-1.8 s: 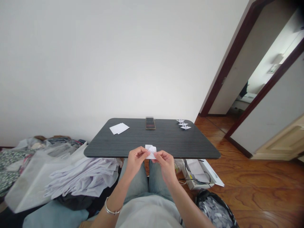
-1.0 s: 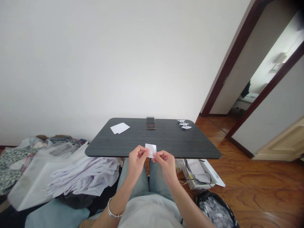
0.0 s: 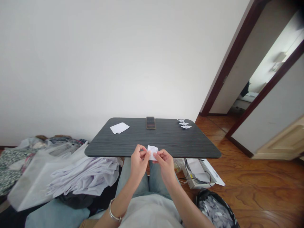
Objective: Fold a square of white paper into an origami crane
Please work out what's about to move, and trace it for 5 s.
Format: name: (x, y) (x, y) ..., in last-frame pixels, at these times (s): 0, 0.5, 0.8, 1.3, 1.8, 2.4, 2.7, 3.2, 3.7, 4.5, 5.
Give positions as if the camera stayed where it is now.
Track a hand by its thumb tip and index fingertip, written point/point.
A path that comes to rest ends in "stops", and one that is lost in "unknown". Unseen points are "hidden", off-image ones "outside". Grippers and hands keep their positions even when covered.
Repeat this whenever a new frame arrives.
left hand: (151, 151)/(146, 153) (154, 153)/(149, 148) (154, 152)/(149, 155) (152, 153)/(151, 148) (153, 157)/(151, 146) (150, 153)/(147, 144) (153, 156)/(149, 145) (154, 158)/(152, 145) (151, 158)/(150, 144) (145, 158)/(147, 144) (149, 154)/(146, 142)
right hand: (154, 153)/(157, 155) (155, 154)/(160, 147) (154, 155)/(159, 149) (154, 154)/(156, 162) stops

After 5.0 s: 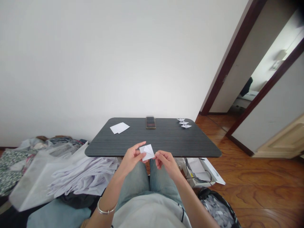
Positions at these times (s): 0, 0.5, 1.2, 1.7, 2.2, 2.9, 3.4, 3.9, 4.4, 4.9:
folded white paper: (147, 153) (149, 151) (149, 151) (149, 152) (149, 153) (151, 149) (151, 150) (150, 155) stops
left hand: (148, 153)/(146, 142) (146, 152)/(145, 141) (146, 150)/(144, 139) (146, 148)/(146, 142) (149, 149)/(148, 142) (144, 146)/(146, 142) (149, 149)/(148, 150) (152, 152)/(151, 148) (151, 153)/(152, 150) (150, 151)/(153, 151)
right hand: (155, 154)/(155, 161) (156, 152)/(156, 160) (155, 154)/(157, 161) (154, 155)/(157, 161) (154, 153)/(156, 160) (156, 151)/(157, 155) (155, 154)/(155, 151) (156, 152)/(155, 152) (157, 152)/(157, 152) (158, 151)/(157, 151)

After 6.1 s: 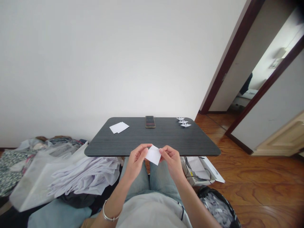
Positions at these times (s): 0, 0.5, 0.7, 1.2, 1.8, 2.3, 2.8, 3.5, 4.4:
folded white paper: (153, 155) (154, 157) (153, 158) (153, 158) (153, 158) (154, 158) (154, 159) stops
left hand: (149, 150)/(153, 147) (150, 152)/(155, 154) (149, 153)/(154, 155) (148, 153)/(152, 155) (148, 153)/(152, 155) (150, 151)/(153, 156) (152, 152)/(151, 152) stops
right hand: (160, 149)/(160, 155) (160, 150)/(159, 155) (159, 150)/(158, 157) (158, 152)/(158, 159) (160, 152)/(160, 159) (159, 154)/(158, 155) (157, 154)/(157, 157) (157, 154)/(158, 158) (155, 157)/(158, 158)

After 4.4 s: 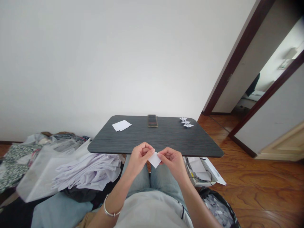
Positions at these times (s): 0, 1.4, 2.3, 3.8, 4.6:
right hand: (157, 155)/(159, 157) (163, 150)/(161, 157) (159, 153)/(160, 158) stops

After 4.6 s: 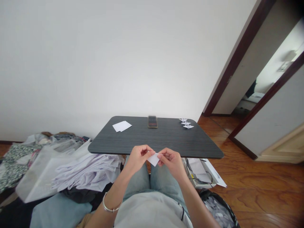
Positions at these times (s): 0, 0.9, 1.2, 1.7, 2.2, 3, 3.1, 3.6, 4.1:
folded white paper: (154, 159) (153, 159) (155, 155) (153, 153) (154, 152) (155, 154) (154, 153) stops
left hand: (155, 152)/(154, 156) (156, 152)/(155, 157) (155, 148)/(154, 151) (155, 149)/(155, 148) (156, 150)/(156, 147) (158, 153)/(158, 143) (159, 154)/(158, 142) (160, 155)/(158, 141) (159, 158)/(160, 143)
right hand: (157, 155)/(158, 157) (158, 155)/(158, 159) (161, 152)/(161, 156) (157, 153)/(159, 158) (159, 150)/(159, 154) stops

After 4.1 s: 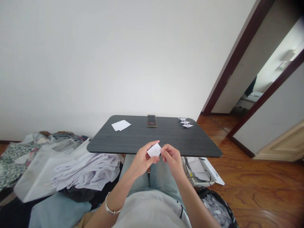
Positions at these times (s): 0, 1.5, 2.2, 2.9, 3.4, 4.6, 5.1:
left hand: (159, 158)/(160, 143) (158, 155)/(155, 143) (158, 154)/(153, 142) (156, 153)/(152, 141) (155, 155)/(152, 142) (155, 154)/(154, 147) (154, 152)/(153, 149)
right hand: (161, 149)/(162, 155) (160, 149)/(161, 155) (160, 148)/(161, 154) (159, 149)/(160, 154) (158, 154)/(158, 159) (158, 151)/(159, 148) (158, 151)/(159, 151)

